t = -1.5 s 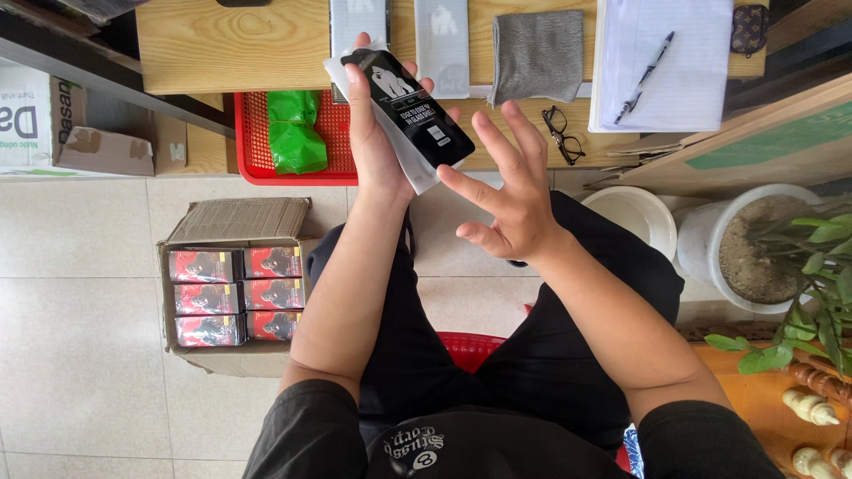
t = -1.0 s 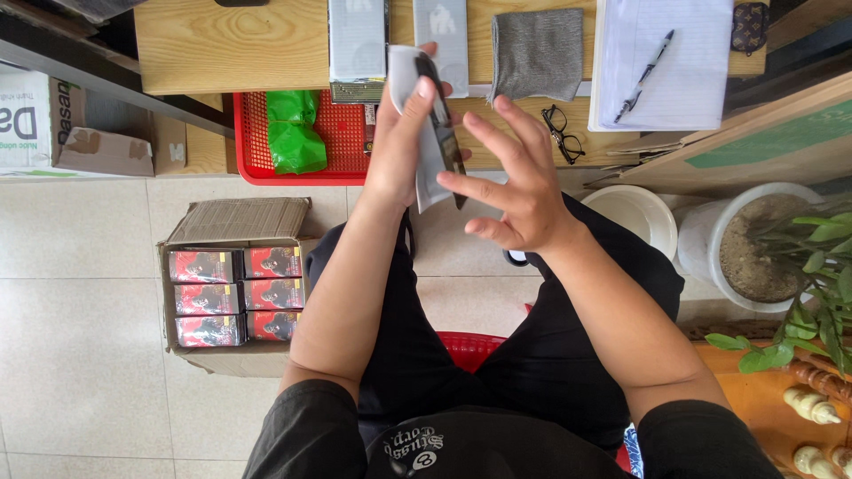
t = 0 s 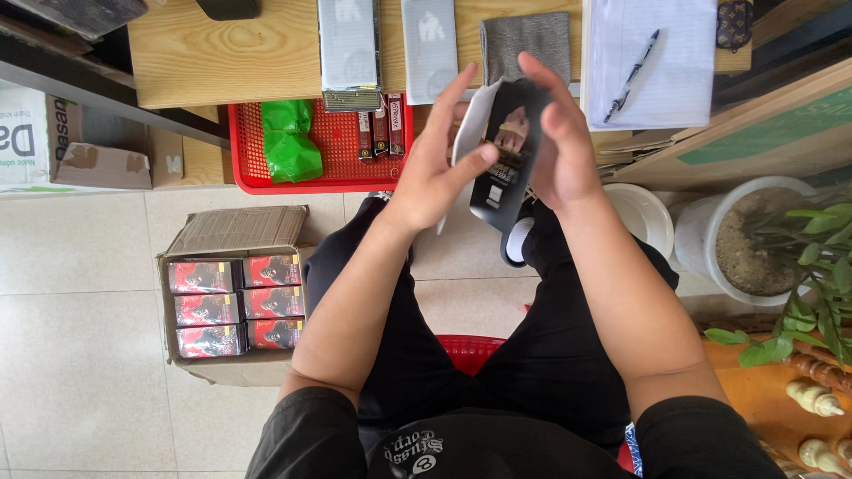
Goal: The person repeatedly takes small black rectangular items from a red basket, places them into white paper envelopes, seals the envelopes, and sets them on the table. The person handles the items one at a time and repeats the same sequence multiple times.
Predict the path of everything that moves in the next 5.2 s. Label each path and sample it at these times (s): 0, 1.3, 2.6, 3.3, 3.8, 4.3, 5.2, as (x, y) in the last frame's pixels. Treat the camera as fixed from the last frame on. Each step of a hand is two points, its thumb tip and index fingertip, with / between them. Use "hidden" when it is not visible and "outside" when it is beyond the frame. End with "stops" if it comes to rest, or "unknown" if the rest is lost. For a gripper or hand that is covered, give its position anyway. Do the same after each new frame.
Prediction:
black glass screen protector: (509, 153) (539, 147) (552, 146) (579, 118) (583, 103) (573, 97) (557, 101)
white translucent paper sleeve: (467, 140) (455, 138) (477, 138) (474, 175) (477, 141) (475, 144) (475, 152)
left hand: (497, 155)/(470, 73) (442, 112)/(470, 122) (482, 147)/(481, 139) (485, 142)/(485, 136) (483, 146)/(488, 140) (478, 149)/(488, 139) (491, 149)/(495, 139)
right hand: (548, 118)/(523, 69) (593, 105)/(529, 74) (593, 99)/(578, 44) (654, 69)/(623, 30) (671, 66)/(632, 44) (664, 68)/(628, 60) (624, 75)/(630, 57)

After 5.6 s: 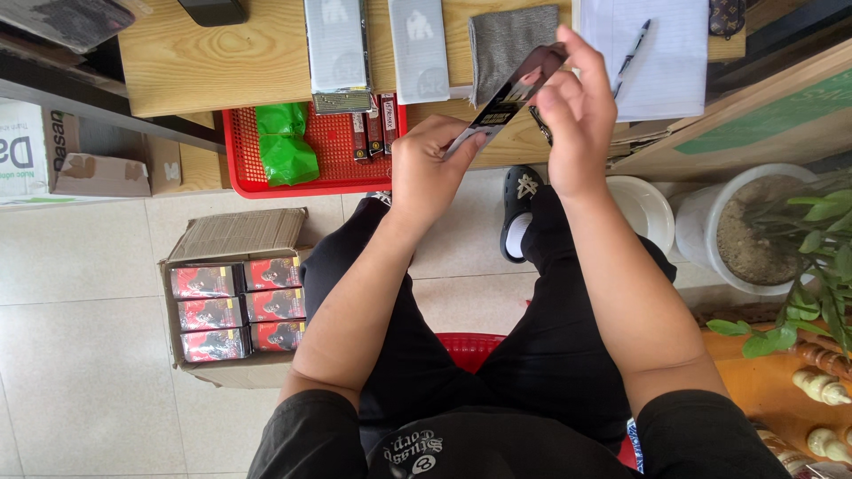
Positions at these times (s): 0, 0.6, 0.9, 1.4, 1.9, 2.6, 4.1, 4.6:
black glass screen protector: (509, 100) (469, 108) hidden hidden hidden hidden hidden hidden
white translucent paper sleeve: (459, 144) (453, 169) (455, 167) (467, 163) (449, 147) (480, 119) (423, 34) (423, 34)
left hand: (481, 143)/(479, 143) (467, 131)/(468, 128) (472, 122)/(470, 121) (482, 154)/(479, 132) (454, 123)/(449, 106) (473, 124)/(467, 130) (342, 56)/(321, 32) (341, 57)/(318, 33)
right hand: (543, 96)/(562, 38) (473, 154)/(472, 100) (467, 154)/(471, 108) (490, 140)/(496, 113) (466, 164)/(470, 133) (473, 129)/(466, 158) (501, 101)/(503, 88) (499, 105)/(515, 107)

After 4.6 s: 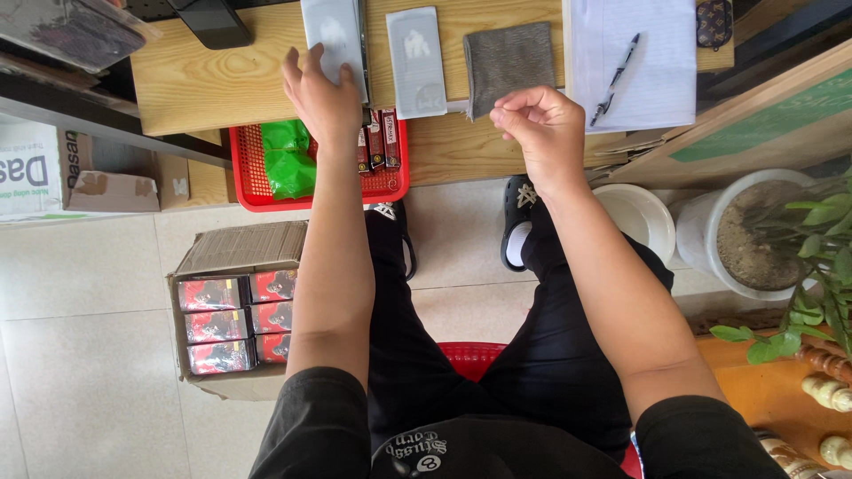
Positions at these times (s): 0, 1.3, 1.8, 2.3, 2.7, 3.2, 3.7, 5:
black glass screen protector: hidden hidden hidden (434, 70) (489, 107) (505, 133) (548, 128) (466, 170)
white translucent paper sleeve: (334, 47) (439, 146) (434, 155) (435, 151) (465, 178) (489, 195) (505, 214) (459, 250)
left hand: (343, 75)/(320, 53) (372, 133)/(436, 100) (396, 132)/(489, 140) (401, 143)/(483, 147) (453, 163)/(496, 151) (473, 167)/(522, 172) (487, 177)/(545, 192) (432, 142)/(496, 144)
right hand: (493, 118)/(509, 119) (445, 190)/(439, 215) (430, 201)/(435, 199) (447, 191)/(452, 193) (528, 117)/(509, 100) (519, 130)/(511, 132) (608, 83)/(552, 57) (507, 158)/(485, 96)

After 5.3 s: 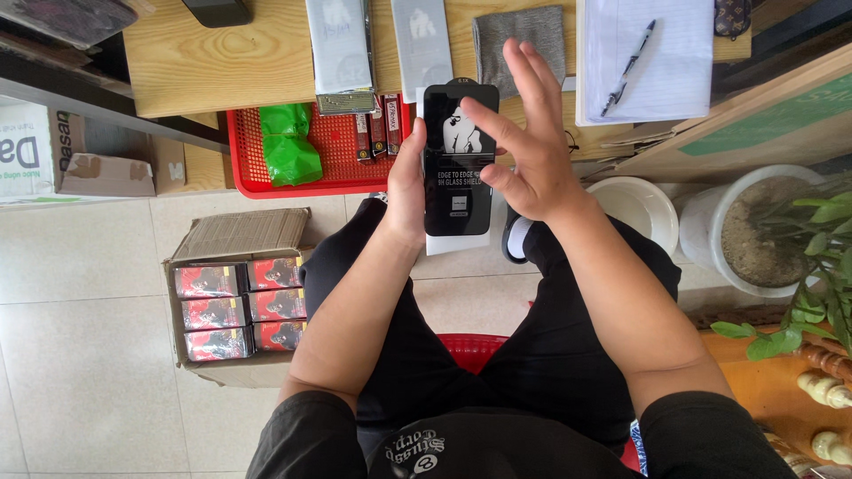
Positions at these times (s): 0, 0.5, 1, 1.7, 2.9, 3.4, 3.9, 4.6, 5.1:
black glass screen protector: (459, 158) (403, 128) (462, 159) (422, 129) (461, 153) (454, 144) (401, 121) (386, 107) (381, 112)
white translucent paper sleeve: (455, 242) (409, 222) (448, 240) (420, 226) (449, 237) (451, 226) (427, 200) (421, 178) (414, 181)
left hand: (423, 126)/(481, 122) (355, 106)/(428, 93) (427, 124)/(489, 134) (377, 104)/(452, 105) (421, 125)/(491, 124) (416, 118)/(453, 103) (356, 99)/(411, 66) (329, 97)/(329, 55) (318, 99)/(335, 59)
right hand: (493, 180)/(462, 111) (428, 271)/(389, 220) (484, 193)/(449, 134) (432, 268)/(388, 218) (511, 165)/(503, 78) (515, 144)/(487, 76) (474, 180)/(439, 125) (439, 237)/(411, 179) (452, 219)/(428, 159)

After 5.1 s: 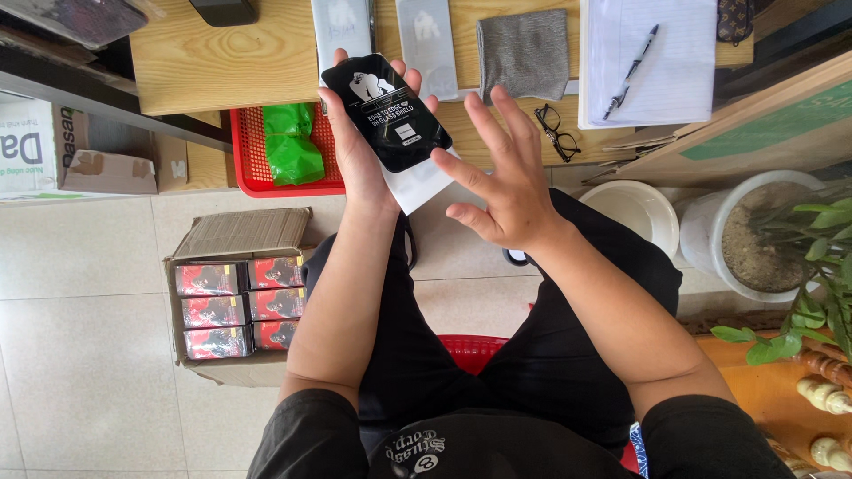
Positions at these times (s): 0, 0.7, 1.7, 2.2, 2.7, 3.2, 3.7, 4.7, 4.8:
black glass screen protector: (386, 113) (388, 114) (488, 161) (504, 161) (551, 160) (535, 152) (485, 151) (440, 122) (449, 125)
white translucent paper sleeve: (418, 182) (418, 184) (467, 158) (461, 148) (442, 161) (448, 155) (473, 155) (445, 231) (451, 231)
left hand: (324, 99)/(341, 60) (325, 97)/(341, 60) (509, 177)/(499, 107) (497, 165)/(469, 87) (457, 127)/(443, 81) (468, 134)/(450, 84) (501, 160)/(491, 104) (406, 124)/(468, 113) (406, 118)/(478, 112)
right hand: (456, 220)/(433, 160) (458, 230)/(432, 168) (514, 172)/(490, 108) (527, 132)/(517, 76) (613, 99)/(544, 70) (591, 98)/(544, 63) (540, 123)/(536, 60) (565, 90)/(503, 98) (563, 90)/(503, 99)

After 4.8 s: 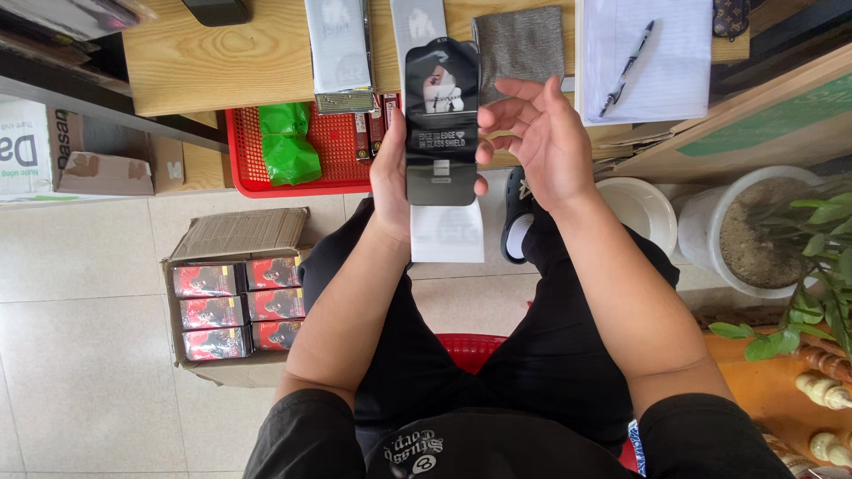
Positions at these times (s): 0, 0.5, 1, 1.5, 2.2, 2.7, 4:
black glass screen protector: (442, 122) (483, 153) (479, 151) (482, 152) (523, 120) (586, 106) (544, 141)
white translucent paper sleeve: (446, 229) (473, 243) (475, 218) (476, 227) (486, 166) (480, 180) (476, 148)
left hand: (398, 115)/(471, 109) (449, 132)/(525, 156) (442, 124)/(517, 138) (449, 128)/(477, 101) (521, 181)/(499, 101) (477, 149)/(461, 181) (485, 148)/(481, 141)
right hand: (556, 86)/(496, 95) (536, 92)/(496, 84) (513, 96)/(474, 113) (511, 98)/(477, 110) (518, 120)/(525, 63) (659, 55)/(595, 45) (580, 81)/(520, 78)

